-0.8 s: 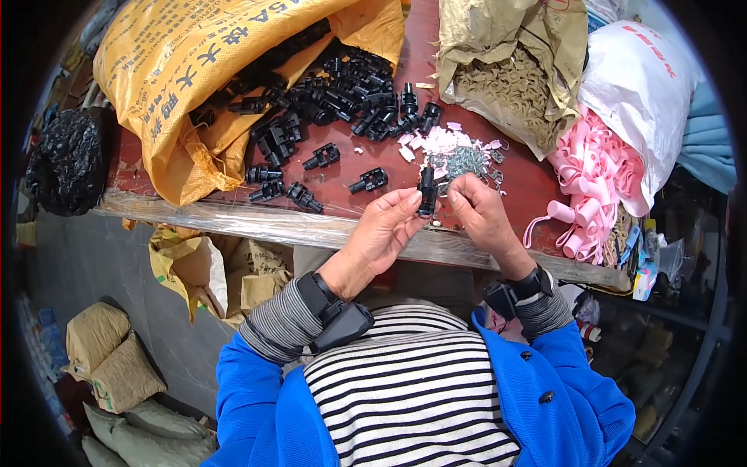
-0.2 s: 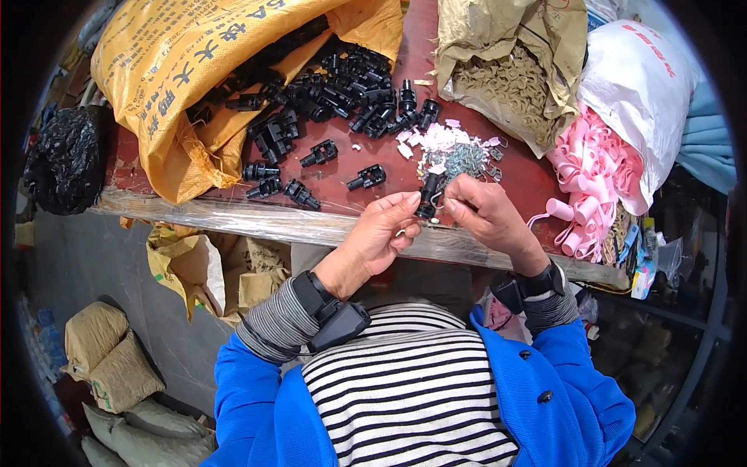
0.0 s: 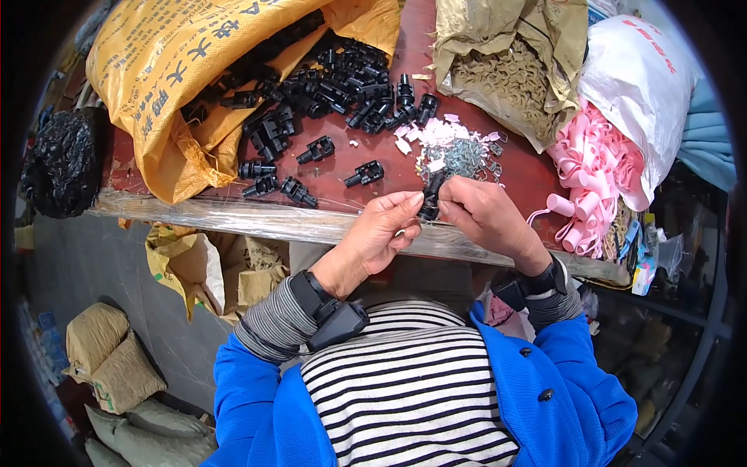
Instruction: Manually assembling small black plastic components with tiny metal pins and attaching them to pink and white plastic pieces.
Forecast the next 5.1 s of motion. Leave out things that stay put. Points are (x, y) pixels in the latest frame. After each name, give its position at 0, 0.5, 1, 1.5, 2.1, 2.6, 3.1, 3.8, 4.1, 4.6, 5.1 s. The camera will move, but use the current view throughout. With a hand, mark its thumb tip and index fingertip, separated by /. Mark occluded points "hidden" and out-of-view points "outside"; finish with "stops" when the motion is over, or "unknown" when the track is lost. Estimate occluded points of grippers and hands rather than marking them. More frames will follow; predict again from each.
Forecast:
black plastic component: (432, 196) (435, 200) (420, 197) (411, 194) (415, 193) (428, 197) (427, 201) (398, 189) (403, 181) (421, 197) (438, 235)
small beige plastic piece: hidden hidden hidden hidden hidden (436, 207) (431, 208) (398, 194) (404, 190) (420, 206) (436, 216)
tiny pinkish-white plastic piece: hidden hidden hidden hidden hidden hidden hidden hidden hidden (428, 217) (443, 224)
left hand: (417, 195)/(428, 200) (427, 205)/(433, 212) (411, 206)/(417, 203) (399, 201)/(406, 199) (405, 201)/(411, 197) (415, 209)/(424, 198) (418, 209)/(427, 202) (391, 194)/(398, 197) (398, 191)/(404, 188) (412, 205)/(419, 198) (433, 224)/(441, 230)
right hand: (445, 205)/(450, 201) (445, 217)/(454, 217) (494, 148)/(495, 144) (509, 105)/(516, 101) (523, 119)/(531, 120) (448, 199)/(451, 202) (440, 203)/(447, 202) (440, 170)/(442, 165) (439, 180)/(441, 175) (434, 220)/(438, 213) (449, 228)/(453, 213)

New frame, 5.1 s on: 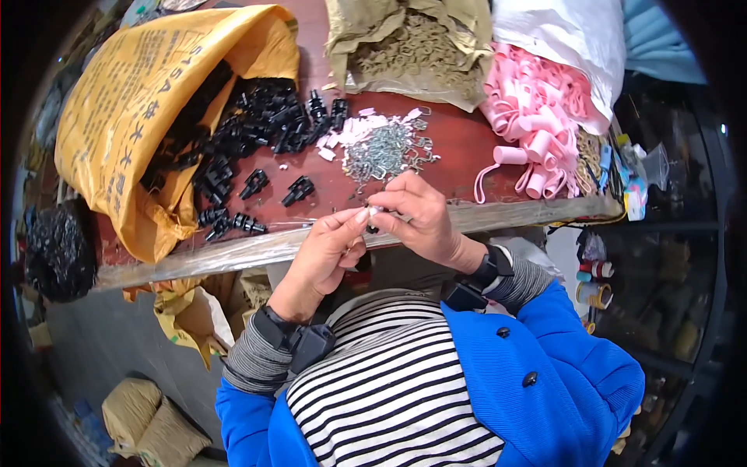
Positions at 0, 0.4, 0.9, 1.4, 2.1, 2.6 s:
black plastic component: (372, 223) (382, 205) (381, 197) (383, 219) (377, 224) hidden
pink plastic casing with loop strap: (510, 155) (510, 155) (458, 171) (415, 213) (393, 229) (404, 235)
left hand: (363, 214)/(375, 217) (370, 199)/(379, 213) (369, 198)/(375, 199) (376, 215)/(384, 209) (373, 218)/(378, 206) (388, 236)/(391, 214)
right hand: (379, 213)/(376, 197) (449, 171)/(463, 145) (460, 180)/(461, 161) (420, 229)/(407, 199) (398, 248)/(379, 207) (401, 256)/(377, 206)

